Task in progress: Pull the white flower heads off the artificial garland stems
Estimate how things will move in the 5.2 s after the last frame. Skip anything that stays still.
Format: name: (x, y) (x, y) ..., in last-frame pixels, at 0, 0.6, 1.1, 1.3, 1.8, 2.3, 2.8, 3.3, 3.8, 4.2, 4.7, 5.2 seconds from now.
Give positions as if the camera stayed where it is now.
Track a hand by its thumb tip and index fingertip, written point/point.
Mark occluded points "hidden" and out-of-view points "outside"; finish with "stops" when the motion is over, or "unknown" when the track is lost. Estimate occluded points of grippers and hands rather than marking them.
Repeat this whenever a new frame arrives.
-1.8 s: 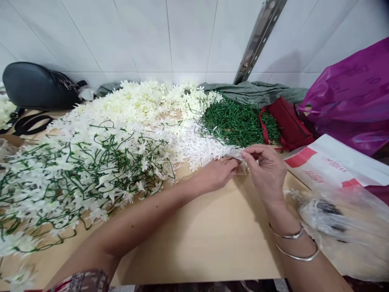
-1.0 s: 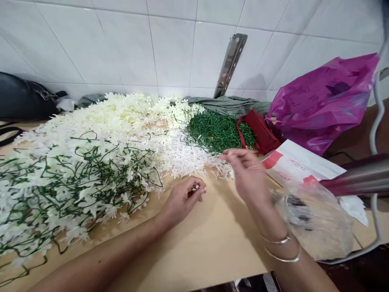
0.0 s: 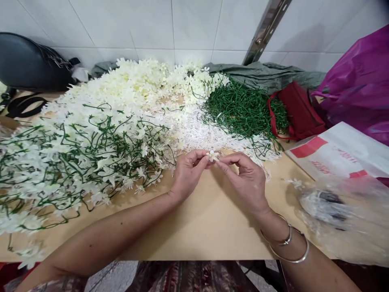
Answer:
white artificial flower head: (213, 156) (217, 157) (220, 157) (219, 157) (223, 154) (223, 158) (224, 160) (223, 159) (220, 157) (223, 160) (228, 155) (223, 163)
forked green plastic stem: hidden hidden hidden hidden hidden hidden hidden hidden hidden hidden (215, 125) (207, 177)
left hand: (215, 157)/(210, 157) (217, 162)/(214, 163) (221, 161)/(218, 162) (221, 161)/(218, 161) (221, 159)/(219, 161) (223, 163)/(221, 159) (224, 165)/(223, 164) (223, 164)/(220, 165) (212, 146)/(209, 141) (205, 121)/(207, 120) (212, 133)/(216, 128) (209, 171)/(211, 169)
right hand: (218, 162)/(220, 164) (218, 163)/(219, 167) (220, 160)/(223, 162) (219, 160)/(222, 162) (220, 158)/(227, 152) (222, 160)/(226, 159) (226, 161)/(225, 165) (223, 163)/(227, 165) (223, 158)/(223, 158) (222, 158)/(224, 159) (229, 153)/(232, 153) (222, 162)/(226, 160)

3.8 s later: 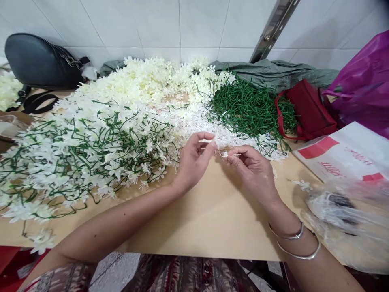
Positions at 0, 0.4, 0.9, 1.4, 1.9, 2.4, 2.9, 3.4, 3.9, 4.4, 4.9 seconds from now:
white artificial flower head: (224, 155) (227, 157) (233, 153) (227, 161) (226, 169) (224, 171) (220, 173) (219, 175) (219, 170) (217, 168) (216, 172)
forked green plastic stem: hidden hidden (221, 121) (210, 174) (209, 178) (209, 181) (208, 183) (207, 184) (208, 182) (207, 183) (206, 185)
left hand: (216, 143)/(214, 138) (210, 119)/(212, 118) (217, 129)/(222, 124) (213, 168)/(215, 167) (217, 169)/(212, 172) (218, 171)/(213, 174) (218, 173)/(214, 177) (219, 175)/(215, 178) (216, 172)/(214, 175) stops
right hand: (227, 155)/(227, 156) (226, 155)/(228, 157) (234, 150)/(237, 151) (226, 160)/(231, 158) (223, 170)/(225, 167) (220, 170)/(224, 169) (215, 172)/(222, 171) (214, 172)/(220, 172) (217, 171)/(217, 163) (211, 172)/(218, 171) (210, 178)/(216, 175)

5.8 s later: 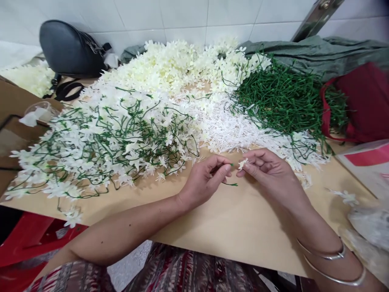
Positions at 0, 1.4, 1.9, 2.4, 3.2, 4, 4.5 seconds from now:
forked green plastic stem: (226, 178) (225, 171) (226, 171) (224, 168) (228, 168) stops
right hand: (240, 164)/(243, 161) (239, 169)/(237, 161) (240, 167)/(243, 165) (236, 171)/(238, 169) (240, 168)/(245, 168) (236, 170)/(239, 168) (237, 167)/(240, 168)

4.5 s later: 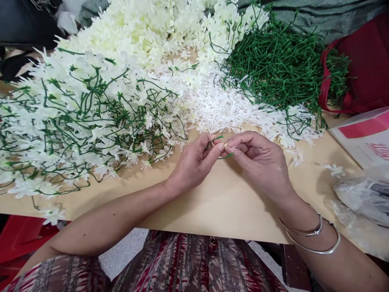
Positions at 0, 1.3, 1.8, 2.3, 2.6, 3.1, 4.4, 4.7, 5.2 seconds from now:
white artificial flower head: (226, 147) (226, 148) (224, 149) (231, 147) (232, 148) (230, 151) (230, 156) stops
forked green plastic stem: (216, 148) (216, 159) (216, 160) (218, 157) (218, 158) (218, 159) (213, 162) stops
left hand: (224, 146)/(219, 151) (222, 149)/(220, 156) (223, 148)/(221, 156) (221, 148)/(220, 153) (224, 149)/(223, 157) (224, 149)/(224, 156) (200, 132)/(200, 132) (206, 124)/(207, 124) (227, 133)/(225, 135)
right hand: (225, 149)/(228, 150) (228, 153)/(230, 156) (226, 151)/(226, 157) (226, 151)/(231, 146) (223, 153)/(230, 150) (226, 151)/(226, 153) (245, 127)/(240, 128) (244, 127)/(237, 129) (228, 135)/(234, 133)

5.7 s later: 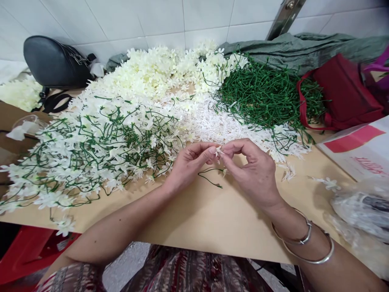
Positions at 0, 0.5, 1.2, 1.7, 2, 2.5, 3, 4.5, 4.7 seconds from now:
forked green plastic stem: (208, 174) (208, 174) (208, 174) (208, 174) (208, 174) (208, 174) (213, 178) (212, 164) (213, 166)
white artificial flower head: (219, 152) (220, 150) (220, 156) (221, 155) (221, 154) (228, 153) (229, 147) (225, 153) (223, 154)
left hand: (220, 149)/(222, 151) (222, 152)/(222, 154) (223, 156)/(219, 155) (223, 157)/(220, 159) (223, 154)/(220, 153) (222, 152)/(219, 155) (224, 174)/(221, 170) (219, 156)/(215, 158) (218, 157)/(214, 161)
right hand: (223, 153)/(223, 153) (222, 152)/(228, 147) (220, 154)/(221, 157) (216, 158)/(219, 147) (220, 153)/(222, 155) (216, 154)/(225, 152) (226, 149)/(231, 147) (220, 154)/(228, 156) (219, 157)/(225, 157)

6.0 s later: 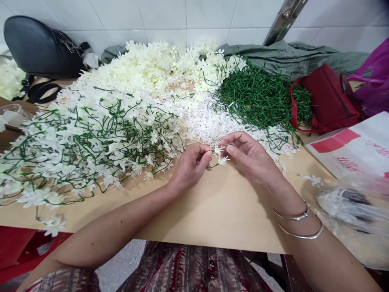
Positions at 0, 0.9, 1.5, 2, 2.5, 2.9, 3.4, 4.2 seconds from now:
forked green plastic stem: (211, 160) (209, 160) (197, 157) hidden hidden hidden hidden hidden
white artificial flower head: (218, 150) (215, 149) (213, 142) hidden hidden hidden hidden hidden
left hand: (213, 152)/(210, 157) (213, 153)/(210, 159) (196, 138)/(199, 136) (162, 130)/(175, 104) (180, 154)/(191, 139) (220, 157)/(224, 136) (244, 155)/(242, 130) (234, 136)/(235, 129)
right hand: (225, 148)/(226, 142) (214, 155)/(215, 156) (229, 144)/(231, 139) (244, 134)/(243, 133) (255, 130)/(249, 128) (241, 133)/(240, 122) (242, 132)/(244, 124) (243, 134)/(241, 135)

